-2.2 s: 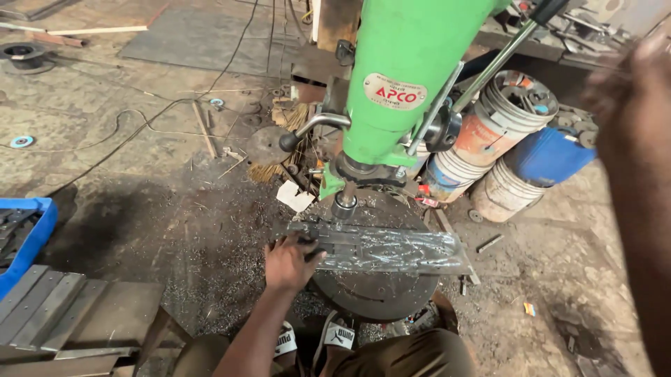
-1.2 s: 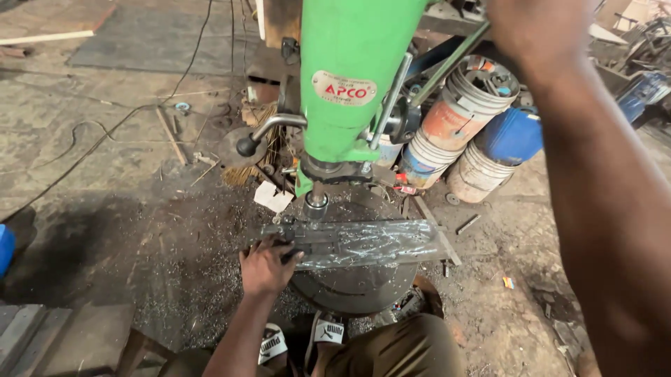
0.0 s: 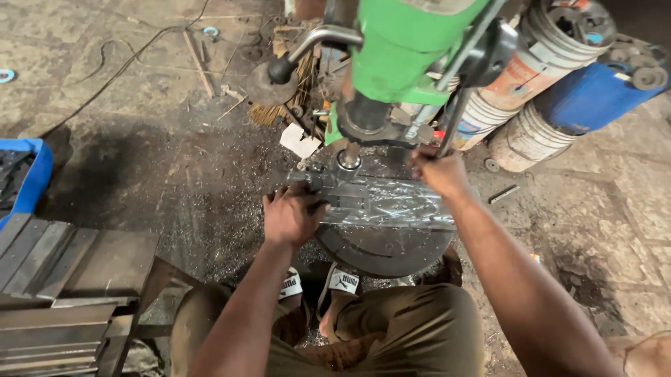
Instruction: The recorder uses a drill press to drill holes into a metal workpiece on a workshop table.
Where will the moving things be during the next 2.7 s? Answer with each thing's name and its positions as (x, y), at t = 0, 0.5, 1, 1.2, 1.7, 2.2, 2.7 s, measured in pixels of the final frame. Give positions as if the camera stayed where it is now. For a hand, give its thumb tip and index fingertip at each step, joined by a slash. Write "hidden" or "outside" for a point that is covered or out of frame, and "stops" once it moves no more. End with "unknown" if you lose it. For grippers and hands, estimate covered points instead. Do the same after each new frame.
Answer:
drill press feed lever: (453, 124) (456, 110) (456, 105) (455, 108) (448, 116) hidden hidden
right hand: (412, 156)/(409, 159) (426, 130)/(425, 135) (426, 122)/(426, 118) (421, 114)/(424, 107) (429, 104)/(431, 108) (452, 93)/(447, 97) (440, 90)/(431, 93)

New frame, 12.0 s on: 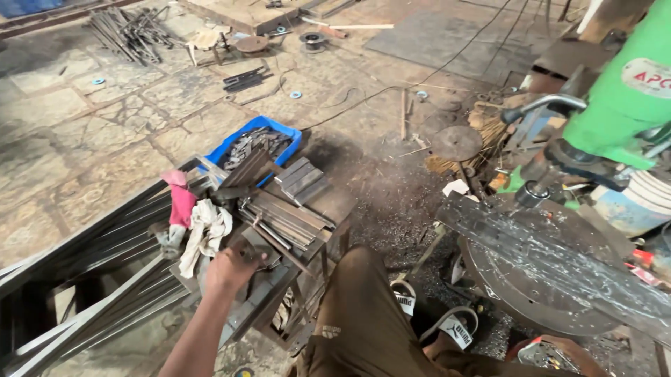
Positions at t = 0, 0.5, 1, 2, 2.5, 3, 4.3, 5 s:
flat brownish steel bar: hidden hidden (244, 268) (257, 261) (405, 341) (406, 359) outside outside
left hand: (265, 257)/(248, 247) (271, 249)/(244, 236) (248, 250)/(239, 246) (256, 269)/(263, 267) (406, 348)/(410, 357) (398, 356)/(407, 342) (423, 371)/outside (429, 371)/outside

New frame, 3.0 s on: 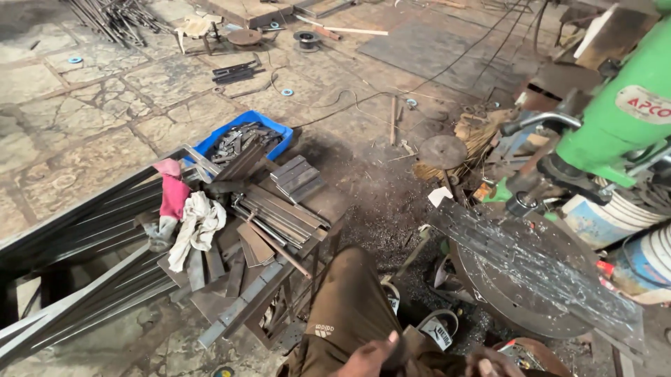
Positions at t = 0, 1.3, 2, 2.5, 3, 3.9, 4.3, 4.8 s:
flat brownish steel bar: (394, 353) (427, 372) (433, 370) (416, 369) (412, 368) (435, 376) (441, 372) (433, 375)
white rag: (198, 224) (198, 224) (198, 224) (198, 224) (198, 224) (198, 224) (198, 224) (215, 218)
left hand: (387, 350)/(396, 337) (414, 363)/(401, 372) (422, 362)/outside (393, 362)/(390, 370) (387, 369)/outside (427, 366)/(421, 374) (358, 305)/(350, 295) (227, 248)/(200, 229)
right hand: (483, 359)/(476, 354) (453, 368)/(443, 367) (468, 364)/(452, 363) (444, 362)/(440, 372) (433, 364)/(429, 349) (451, 369)/(438, 368) (476, 366)/(458, 368) (465, 368)/(451, 367)

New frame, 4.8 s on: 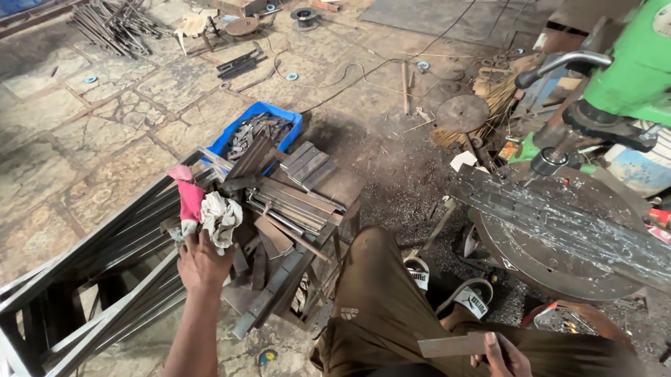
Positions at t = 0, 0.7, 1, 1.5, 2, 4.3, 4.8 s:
flat brownish steel bar: (457, 346) (458, 348) (456, 348) (456, 347) (454, 346) hidden (381, 324)
white rag: (220, 218) (218, 215) (216, 222) (220, 223) (223, 223) (203, 225) (203, 225)
left hand: (236, 246)/(207, 230) (215, 237)/(203, 248) (229, 253)/(209, 257) (227, 258)/(194, 255) (235, 259)/(200, 256) (232, 267)/(213, 266) (239, 261)/(216, 263)

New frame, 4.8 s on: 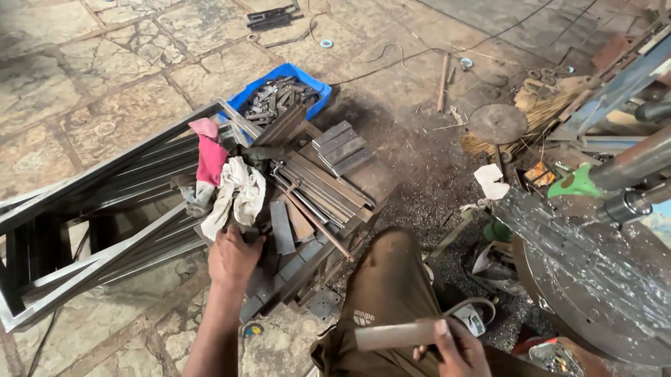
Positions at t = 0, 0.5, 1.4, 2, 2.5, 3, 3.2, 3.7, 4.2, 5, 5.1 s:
flat brownish steel bar: (401, 335) (412, 316) (413, 340) (408, 337) (411, 337) stops
short steel strip: hidden hidden (294, 231) (284, 245) stops
left hand: (263, 237)/(239, 234) (256, 234)/(247, 235) (284, 231)/(279, 228) (278, 257)/(262, 251) (248, 259)/(238, 255) (252, 251)/(260, 252) (266, 259)/(267, 253) (256, 245)/(260, 255) (215, 219)/(212, 221) (215, 233)/(213, 225) (224, 232)/(216, 223)
right hand: (446, 323)/(431, 324) (430, 307)/(422, 308) (449, 325)/(429, 330) (443, 321)/(424, 326) (448, 321)/(428, 324) (450, 321)/(431, 325) (450, 322)/(431, 325) (453, 320)/(432, 324) (450, 325)/(431, 327) stops

